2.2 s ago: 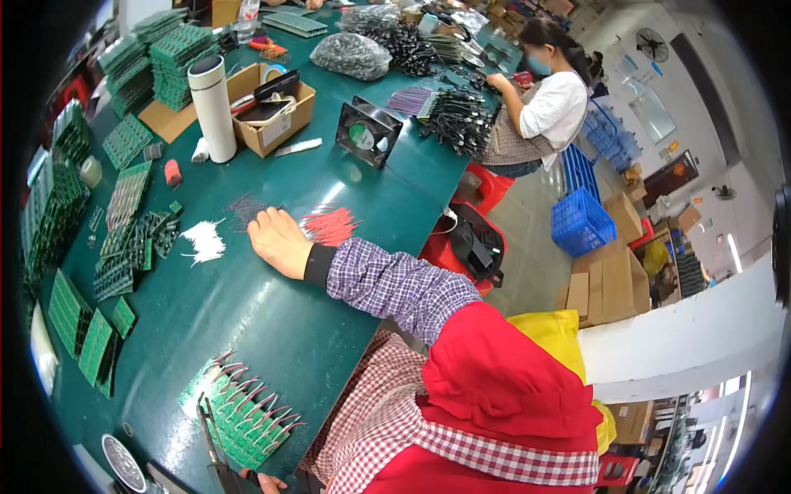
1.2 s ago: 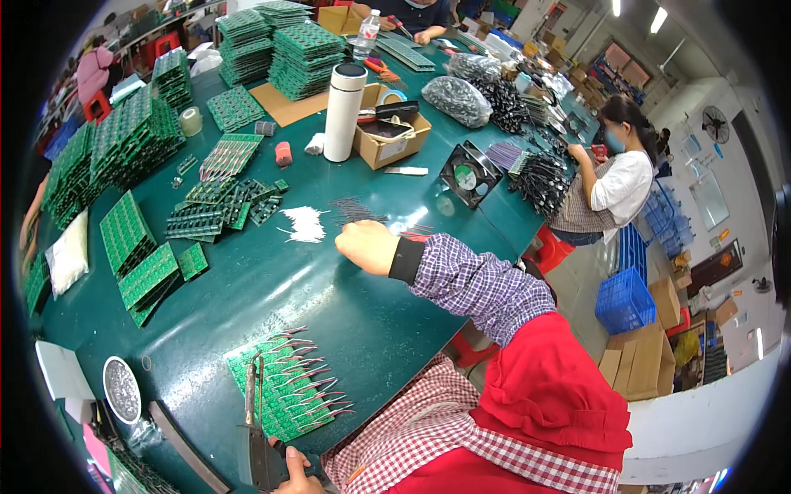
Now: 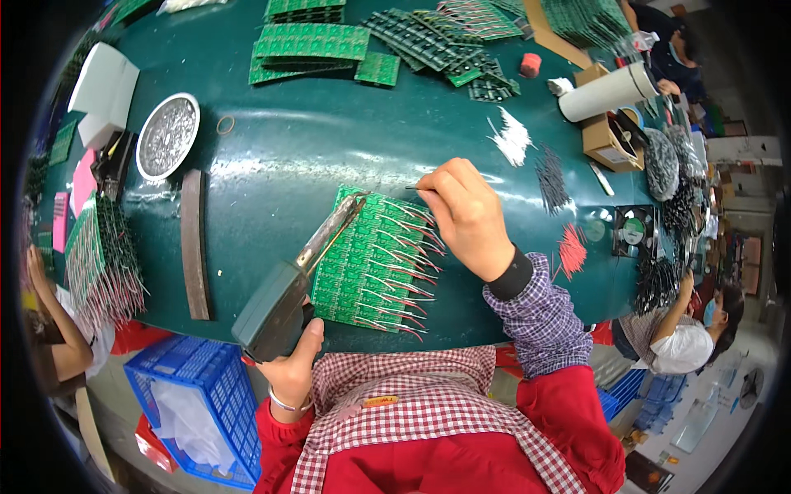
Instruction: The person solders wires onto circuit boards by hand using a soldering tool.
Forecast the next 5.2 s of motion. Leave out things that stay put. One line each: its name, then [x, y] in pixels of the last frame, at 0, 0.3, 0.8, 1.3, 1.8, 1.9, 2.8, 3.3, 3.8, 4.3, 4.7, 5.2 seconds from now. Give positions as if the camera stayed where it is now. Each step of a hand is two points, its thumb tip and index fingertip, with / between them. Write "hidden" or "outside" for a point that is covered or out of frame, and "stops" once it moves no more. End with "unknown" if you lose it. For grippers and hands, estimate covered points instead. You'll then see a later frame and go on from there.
dark green soldering gun: [290, 282] [296, 283] [309, 288] [313, 287] [307, 290] [307, 289] [301, 297] [307, 302] stops
short black wire: [452, 189] [387, 209] [386, 208] [388, 209] [386, 208] [386, 208] hidden hidden hidden hidden hidden hidden
left hand: [315, 327]/[291, 296] [314, 325]/[296, 299] [325, 324]/[311, 312] [326, 327]/[311, 306] [322, 327]/[310, 311] [320, 327]/[308, 309] [319, 334]/[304, 319] [321, 337]/[310, 326] stops
right hand: [428, 194]/[429, 188] [404, 214]/[402, 208] [405, 220]/[401, 210] [407, 220]/[403, 210] [408, 221]/[401, 210] [408, 221]/[402, 209] [406, 233]/[401, 221] [405, 234]/[398, 224] stops

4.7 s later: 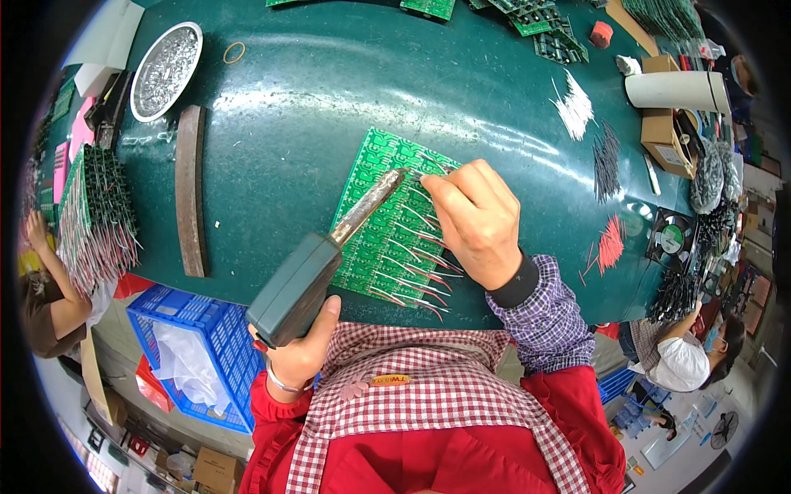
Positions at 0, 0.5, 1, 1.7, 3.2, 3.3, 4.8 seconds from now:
dark green soldering gun: [316, 259] [314, 261] [323, 260] [310, 261] [311, 273] stops
left hand: [331, 301]/[319, 289] [332, 306]/[319, 286] [336, 300]/[324, 289] [325, 305]/[310, 282] [328, 316]/[313, 293] [329, 314]/[316, 296] [330, 320]/[314, 297]
right hand: [439, 197]/[433, 183] [439, 197]/[433, 184] [437, 196]/[434, 183] [437, 195]/[434, 182] [435, 210]/[430, 200] [435, 210]/[430, 200] unknown

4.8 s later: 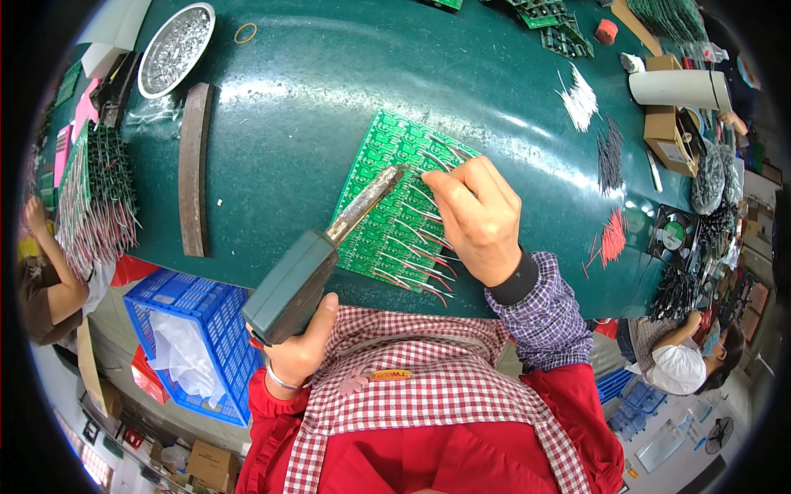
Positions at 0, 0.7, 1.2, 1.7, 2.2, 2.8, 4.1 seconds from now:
dark green soldering gun: [311, 257] [312, 257] [310, 262] [315, 270] [314, 271] [309, 271] [313, 283]
left hand: [330, 304]/[315, 280] [330, 306]/[312, 276] [329, 311]/[311, 281] [330, 309]/[317, 295] [330, 311]/[319, 299] [325, 313]/[311, 296] [328, 322]/[315, 309]

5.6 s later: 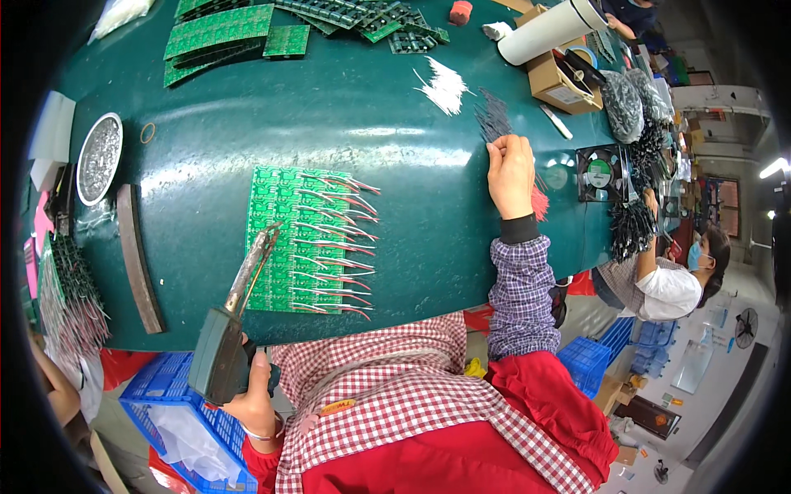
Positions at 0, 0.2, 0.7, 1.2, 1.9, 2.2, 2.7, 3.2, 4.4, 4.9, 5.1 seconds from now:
dark green soldering gun: [231, 324] [231, 330] [237, 338] [249, 348] [255, 348] [248, 353] [241, 351] [231, 337] [253, 360] [259, 359] [253, 360]
short black wire: [489, 141] [485, 142] [330, 235] [306, 254] [307, 255] [306, 255] hidden hidden hidden hidden hidden
short black wire: hidden hidden hidden hidden hidden hidden hidden [488, 140] [304, 269] stops
left hand: [252, 356]/[233, 339] [256, 362]/[234, 344] [271, 373]/[241, 352] [274, 376]/[257, 364] [279, 378]/[264, 368] [273, 380]/[256, 369] [265, 378]/[241, 359] [254, 369]/[233, 352] [278, 387]/[261, 376] [282, 387]/[268, 377] [282, 392]/[265, 379]
right hand: [490, 148]/[498, 148] [491, 147]/[496, 147] [353, 233]/[351, 229] [328, 258]/[324, 257] [329, 258]/[324, 257] [329, 258]/[323, 257] [349, 246]/[350, 243] [487, 149]/[494, 147] [323, 270]/[320, 272] [322, 269]/[320, 270] unknown

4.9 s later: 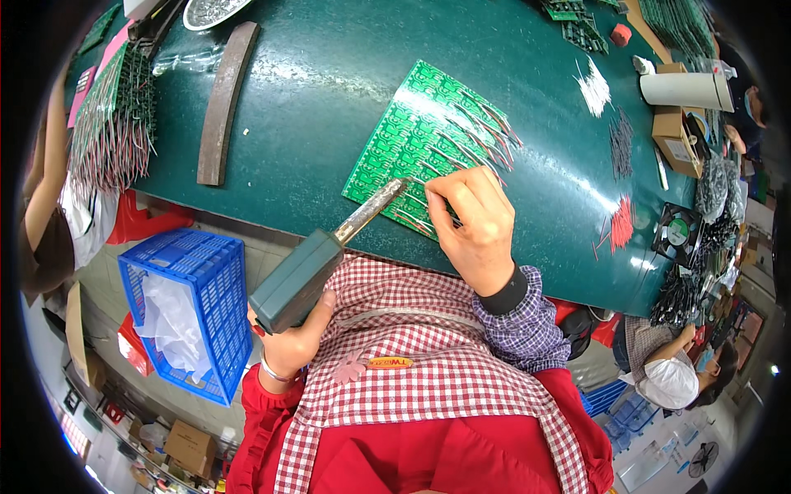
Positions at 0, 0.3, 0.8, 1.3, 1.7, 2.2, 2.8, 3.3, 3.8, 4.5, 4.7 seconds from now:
dark green soldering gun: [318, 257] [308, 256] [309, 256] [304, 264] [310, 268] [315, 268] [304, 270] [281, 252] [302, 243] [293, 250] [291, 257]
short black wire: hidden hidden hidden hidden hidden hidden hidden hidden [608, 154] [506, 155] [416, 189]
left hand: [329, 297]/[318, 280] [324, 303]/[311, 281] [325, 297]/[313, 280] [319, 303]/[305, 285] [323, 307]/[309, 288] [326, 308]/[317, 294] [321, 308]/[308, 290] [301, 295]/[284, 268] [318, 288]/[299, 262] [314, 295]/[294, 267] [311, 302]/[290, 274]

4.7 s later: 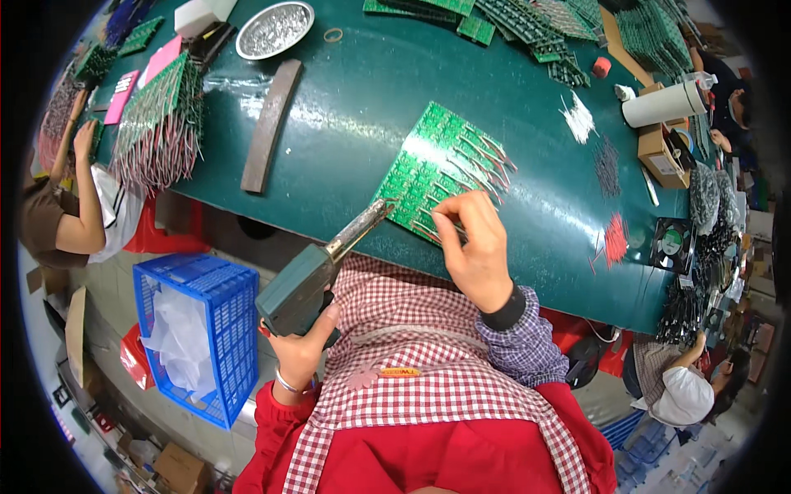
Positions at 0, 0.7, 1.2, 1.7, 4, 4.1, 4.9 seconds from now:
dark green soldering gun: [316, 268] [324, 283] [329, 291] [331, 290] [324, 292] [324, 292] [325, 260]
short black wire: [426, 211] [413, 228] [411, 230] [411, 230] [411, 229] [411, 229] hidden
left hand: [332, 310]/[314, 284] [338, 321]/[325, 299] [339, 324]/[332, 308] [341, 325]/[335, 313] [337, 334]/[325, 313] [337, 333]/[325, 311] [336, 304]/[322, 273]
right hand: [443, 217]/[448, 216] [425, 234]/[431, 230] [425, 236]/[427, 232] [423, 234]/[427, 231] [423, 233]/[426, 231] [423, 233]/[426, 231] [429, 236]/[433, 233]

